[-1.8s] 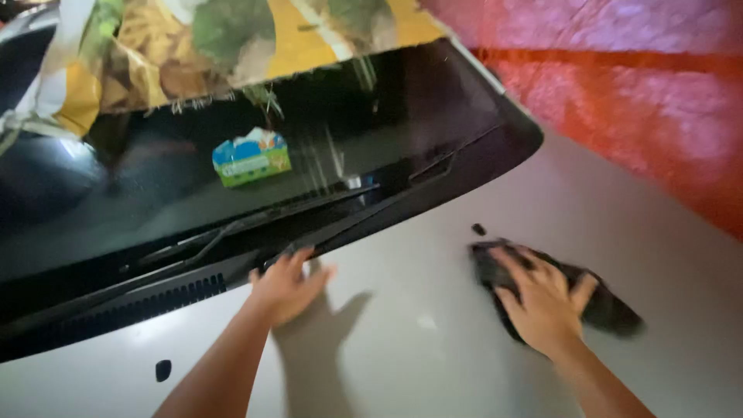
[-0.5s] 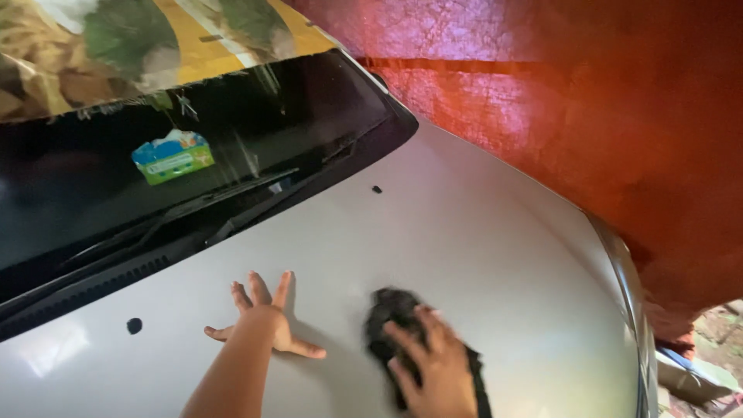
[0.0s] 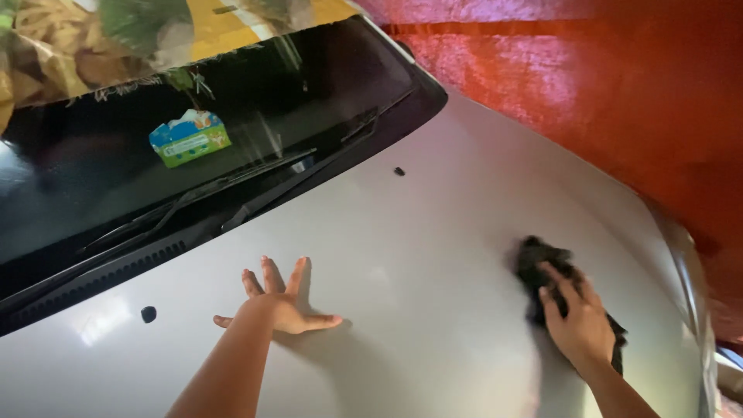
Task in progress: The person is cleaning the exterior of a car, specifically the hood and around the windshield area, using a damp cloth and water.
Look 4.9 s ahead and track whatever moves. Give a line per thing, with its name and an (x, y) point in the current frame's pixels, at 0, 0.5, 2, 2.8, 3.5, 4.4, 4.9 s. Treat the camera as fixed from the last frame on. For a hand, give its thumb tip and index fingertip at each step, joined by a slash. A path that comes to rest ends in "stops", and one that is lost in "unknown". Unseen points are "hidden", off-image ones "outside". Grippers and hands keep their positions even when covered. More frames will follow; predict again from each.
black cleaning cloth: (562, 296) (445, 288) (553, 222) (414, 288) (456, 291) (437, 417) outside
left hand: (341, 334)/(301, 261) (330, 290)/(299, 251) (334, 257)/(291, 220) (334, 256)/(292, 214) (320, 277)/(305, 244) (271, 352)/(280, 310) (240, 389)/(252, 342)
right hand: (535, 291)/(540, 263) (429, 303)/(409, 275) (531, 222)/(534, 203) (406, 311)/(383, 285) (424, 292)/(434, 260) (407, 404)/(430, 367) outside

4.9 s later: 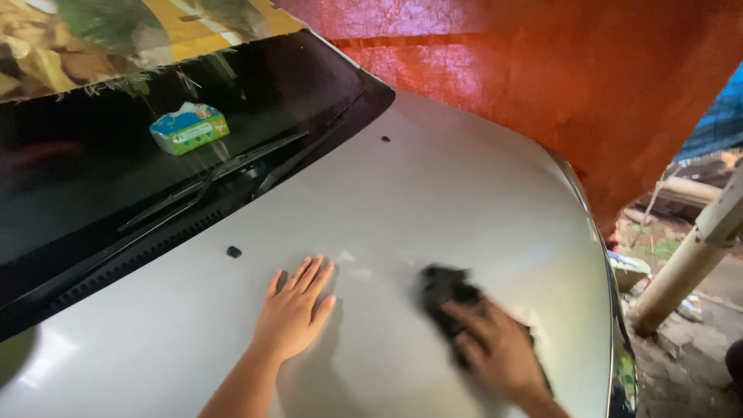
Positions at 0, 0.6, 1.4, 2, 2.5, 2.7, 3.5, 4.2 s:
black cleaning cloth: (469, 319) (488, 319) (493, 321) (482, 330) (406, 371) (384, 391) (465, 303) (521, 366)
left hand: (330, 297)/(328, 262) (326, 299)/(326, 259) (335, 293)/(332, 257) (345, 288)/(342, 252) (364, 292)/(358, 256) (368, 295)/(365, 258) (347, 308)/(350, 265) (344, 306)/(359, 271)
right hand: (459, 337)/(449, 302) (465, 323)/(468, 291) (471, 323)/(474, 291) (462, 330)/(471, 297) (382, 373)/(398, 334) (361, 395)/(372, 354) (441, 302)/(456, 276) (501, 362)/(514, 331)

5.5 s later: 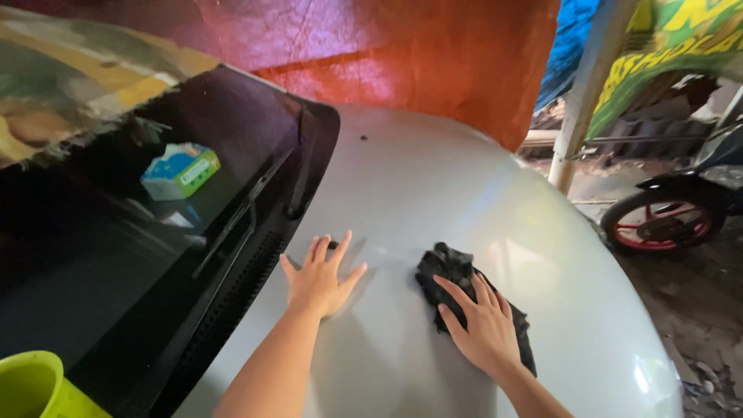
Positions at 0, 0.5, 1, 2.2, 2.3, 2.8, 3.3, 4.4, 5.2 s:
black cleaning cloth: (469, 300) (528, 259) (426, 234) (370, 221) (374, 213) (380, 218) (422, 245) (417, 273) (280, 183)
left hand: (362, 271)/(346, 236) (355, 248)/(330, 222) (352, 238)/(330, 222) (366, 238)/(324, 209) (363, 239)/(320, 211) (366, 235)/(327, 209) (370, 234)/(336, 208) (384, 268)/(368, 240) (247, 157)/(247, 134)
right hand: (443, 306)/(438, 272) (513, 261)/(512, 237) (409, 245)/(406, 220) (354, 231)/(347, 206) (362, 222)/(356, 200) (362, 235)/(360, 210) (419, 263)/(410, 240) (409, 291)/(407, 266) (293, 165)/(286, 159)

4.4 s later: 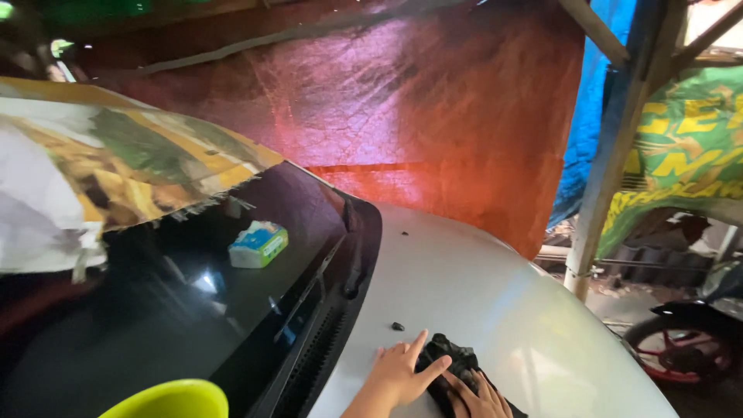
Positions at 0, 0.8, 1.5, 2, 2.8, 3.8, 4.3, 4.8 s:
black cleaning cloth: (460, 374) (370, 268) (137, 264) (113, 338) (71, 331) (129, 308) (132, 340) (124, 326)
left hand: (445, 362)/(421, 331) (358, 244)/(352, 225) (74, 298)/(118, 252) (47, 340)/(84, 321) (70, 273)/(102, 265) (101, 286)/(115, 259) (80, 324)/(124, 285) (57, 319)/(100, 265)
right hand: (452, 393)/(449, 365) (382, 254)/(371, 248) (151, 276)/(135, 264) (110, 351)/(99, 339) (81, 372)/(84, 349) (141, 341)/(141, 325) (96, 390)/(129, 352) (132, 365)/(127, 343)

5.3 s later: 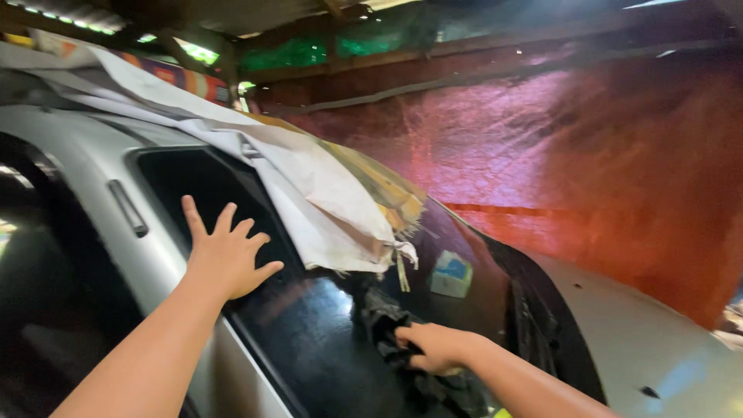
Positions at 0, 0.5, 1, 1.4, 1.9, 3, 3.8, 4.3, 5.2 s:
black cleaning cloth: (397, 337) (392, 351) (359, 353) (312, 326) (277, 238) (351, 267) (281, 245) (307, 288) (398, 265)
white and yellow printed tarp cover: (290, 174) (290, 174) (290, 174) (290, 174) (290, 174) (290, 174) (290, 174) (290, 174) (277, 148)
left hand: (278, 269)/(265, 235) (255, 255)/(235, 226) (275, 264)/(262, 224) (264, 259)/(257, 204) (208, 250)/(221, 211) (218, 207)/(238, 202) (227, 209)/(241, 191) (242, 230)/(252, 199) (294, 212)/(327, 184)
right hand: (412, 365)/(403, 348) (394, 368)/(388, 351) (369, 382)/(369, 363) (300, 335)/(304, 317) (274, 257)/(285, 235) (340, 270)/(359, 259) (270, 248)/(282, 231) (304, 310)/(310, 276) (386, 262)/(404, 257)

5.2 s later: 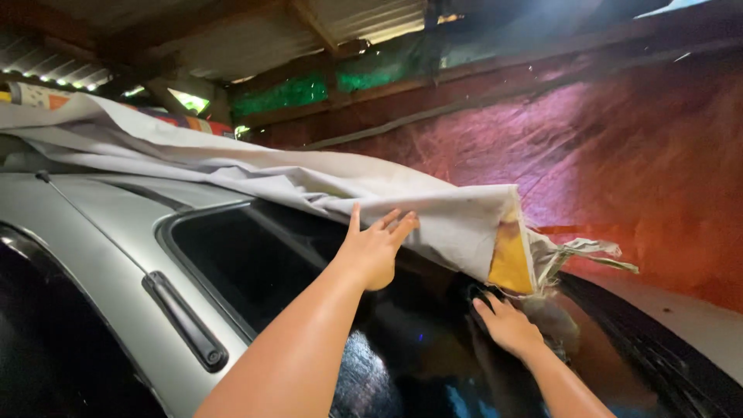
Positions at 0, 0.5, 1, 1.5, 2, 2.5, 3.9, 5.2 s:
black cleaning cloth: (485, 304) (432, 306) (484, 317) (429, 288) (442, 313) (502, 328) (387, 280) (344, 253)
white and yellow printed tarp cover: (331, 183) (340, 187) (331, 189) (330, 190) (329, 188) (334, 194) (285, 187) (223, 170)
left hand: (378, 256)/(414, 218) (381, 253)/(416, 226) (406, 260)/(423, 237) (396, 258)/(416, 243) (400, 260)/(417, 240) (412, 266)/(423, 237) (377, 219)/(384, 203) (108, 116)/(135, 131)
right hand: (474, 303)/(486, 293) (400, 313)/(408, 292) (475, 330)/(484, 309) (414, 308)/(421, 291) (426, 339)/(424, 301) (497, 345)/(497, 320) (361, 305)/(374, 272) (331, 265)/(348, 246)

